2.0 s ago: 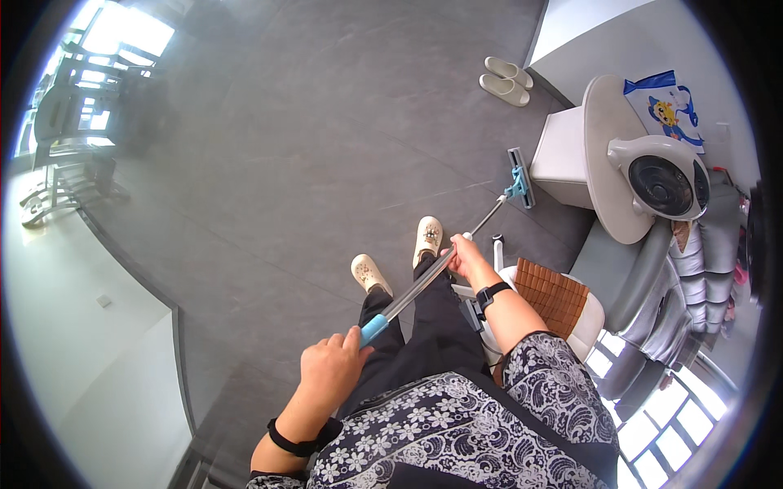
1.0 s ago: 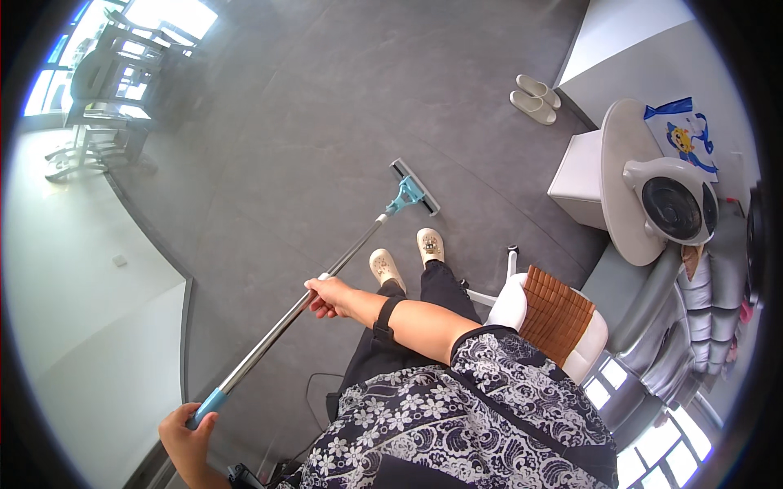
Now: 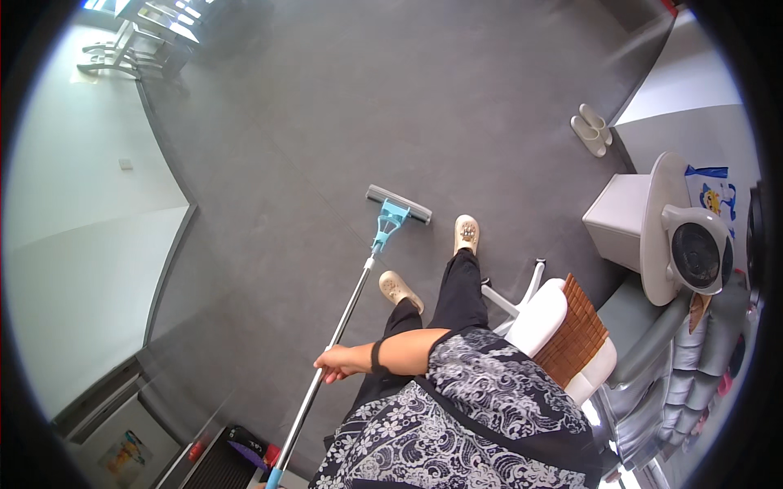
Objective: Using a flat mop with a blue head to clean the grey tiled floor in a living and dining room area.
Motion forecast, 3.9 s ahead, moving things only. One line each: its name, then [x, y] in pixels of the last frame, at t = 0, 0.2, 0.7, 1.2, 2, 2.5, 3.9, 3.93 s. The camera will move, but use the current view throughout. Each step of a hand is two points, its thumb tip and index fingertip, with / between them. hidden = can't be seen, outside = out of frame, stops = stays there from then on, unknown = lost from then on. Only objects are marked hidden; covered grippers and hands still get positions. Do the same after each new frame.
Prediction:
mop with blue head and metal handle: [346, 317] [348, 310] [435, 154] [394, 244] [333, 336] [301, 280] [218, 318] [216, 315]
left hand: outside/[272, 486] [290, 477]/[283, 470] [396, 308]/[385, 306] [363, 418]/[358, 427] outside/[312, 485] [263, 445]/[259, 447] [187, 463]/[187, 464] [184, 459]/[183, 461]
right hand: [315, 362]/[321, 370] [321, 355]/[325, 358] [417, 165]/[424, 172] [375, 290]/[383, 289] [316, 362]/[327, 373] [282, 309]/[283, 311] [207, 345]/[208, 347] [203, 338]/[204, 340]

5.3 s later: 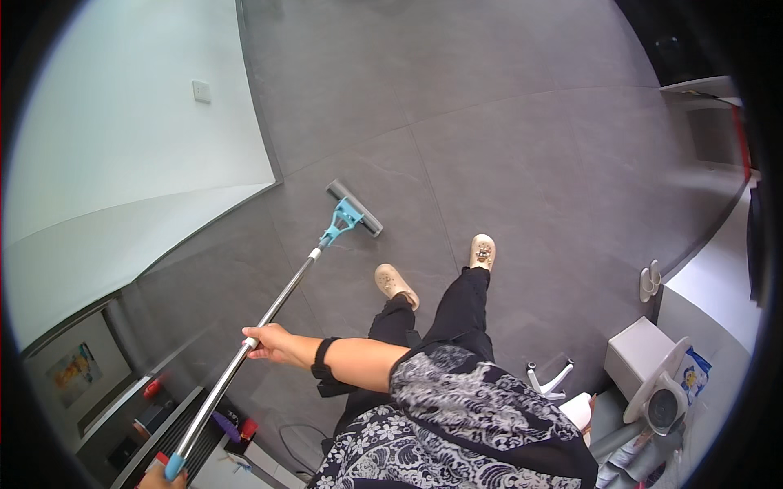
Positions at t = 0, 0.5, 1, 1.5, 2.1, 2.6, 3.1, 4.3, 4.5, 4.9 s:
mop with blue head and metal handle: [264, 322] [280, 283] [289, 274] [292, 299] [473, 207] [335, 297] [331, 154] [428, 114] [364, 24] [382, 51]
left hand: [174, 471]/[161, 470] [127, 401]/[126, 403] [120, 441]/[109, 444] [191, 430]/[181, 429] [393, 322]/[379, 316] [305, 448]/[300, 447] [337, 299]/[332, 310] [455, 160]/[458, 157] [382, 56]/[387, 51] [403, 83]/[403, 85]
right hand: [244, 326]/[245, 333] [265, 279]/[262, 286] [265, 269]/[264, 284] [273, 303]/[282, 303] [484, 179]/[483, 190] [320, 314]/[331, 324] [319, 200]/[334, 210] [516, 236]/[516, 248] [424, 82]/[425, 94] [449, 132]/[450, 141]

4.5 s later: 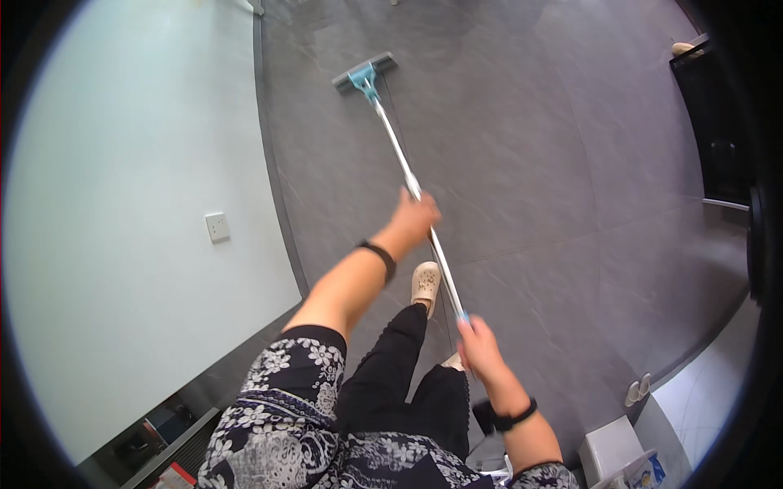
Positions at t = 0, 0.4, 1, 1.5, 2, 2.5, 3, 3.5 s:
mop with blue head and metal handle: [414, 187] [430, 222] [481, 190] [526, 359] [533, 350] [585, 227] [582, 148] [561, 306]
left hand: [429, 228]/[436, 220] [447, 272]/[446, 270] [483, 231]/[490, 229] [526, 405]/[526, 404] [521, 397]/[523, 395] [557, 256]/[565, 255] [558, 189]/[571, 180] [547, 369]/[549, 372]
right hand: [463, 324]/[462, 332] [471, 378]/[469, 384] [500, 351]/[499, 352] outside [515, 483]/[517, 488] [572, 394]/[569, 387] [593, 299]/[588, 289] [501, 469]/[500, 469]

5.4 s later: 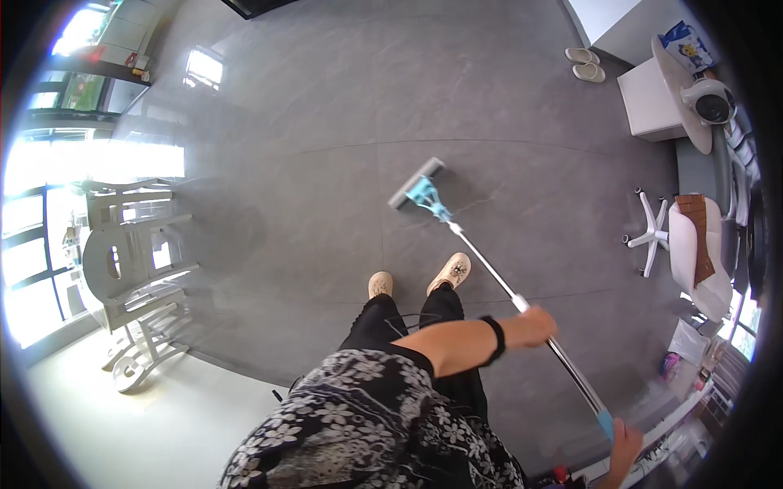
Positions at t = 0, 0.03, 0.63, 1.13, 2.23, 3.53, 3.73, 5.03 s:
mop with blue head and metal handle: [511, 295] [501, 289] [433, 272] [557, 319] [469, 281] [435, 118] [389, 36] [365, 40]
left hand: [532, 336]/[532, 334] [525, 328]/[526, 327] [472, 291]/[473, 286] [578, 360]/[579, 359] [472, 335]/[473, 333] [453, 151]/[454, 152] [401, 71]/[399, 71] [389, 62]/[391, 62]
right hand: [618, 419]/[621, 428] [615, 411]/[619, 422] [588, 336]/[602, 353] [643, 443]/[644, 456] [487, 440]/[493, 452] [517, 240]/[533, 256] [466, 89]/[480, 104] [453, 70]/[473, 80]

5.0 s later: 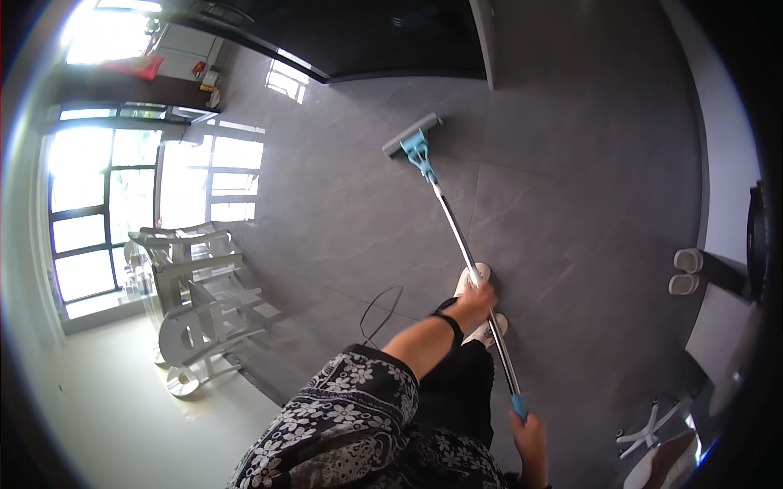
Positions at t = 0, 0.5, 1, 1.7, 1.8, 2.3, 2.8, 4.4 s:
mop with blue head and metal handle: [470, 263] [489, 271] [326, 142] [343, 142] [329, 128] [352, 149] [331, 140] [325, 132]
left hand: [484, 304]/[487, 300] [508, 313]/[513, 308] [354, 161]/[356, 152] [365, 164]/[365, 157] [352, 146]/[354, 140] [361, 166]/[364, 160] [335, 152]/[335, 150] [329, 154]/[333, 149]
right hand: [512, 413]/[522, 424] [571, 414]/[585, 423] [378, 211]/[396, 221] [395, 210]/[403, 221] [368, 179]/[375, 186] [361, 217]/[381, 234] [340, 203]/[342, 211] [341, 195]/[349, 199]

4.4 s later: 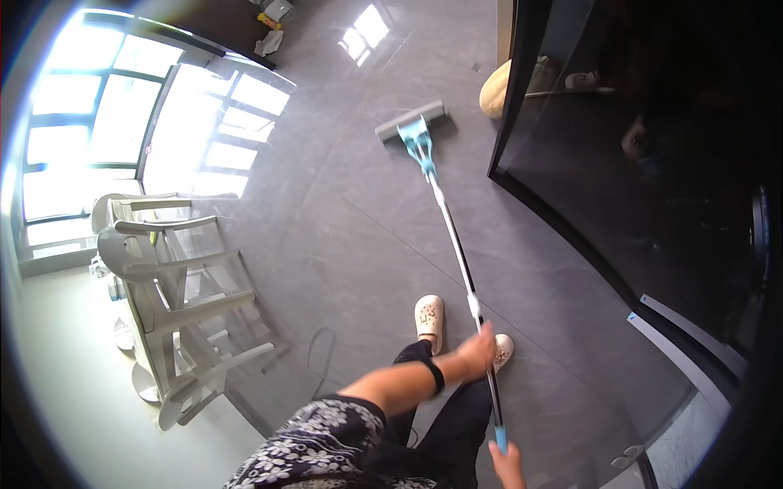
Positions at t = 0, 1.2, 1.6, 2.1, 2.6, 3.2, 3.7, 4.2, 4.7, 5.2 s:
mop with blue head and metal handle: [471, 291] [539, 412] [394, 296] [496, 375] [294, 250] [342, 230] [294, 162] [287, 149] [239, 123] [289, 139]
left hand: [477, 352]/[480, 341] [555, 452]/[557, 449] [426, 316]/[429, 313] [514, 416]/[514, 414] [330, 264]/[327, 260] [374, 261]/[373, 252] [318, 179]/[318, 177] [301, 163]/[300, 153] [255, 138]/[258, 136] [293, 154]/[294, 145]
right hand: [489, 440]/[495, 447] outside [501, 416]/[515, 410] outside [387, 374]/[399, 375] [439, 376]/[450, 387] [366, 235]/[377, 240] [338, 199]/[346, 206] [266, 151]/[268, 155] [303, 213]/[310, 233]

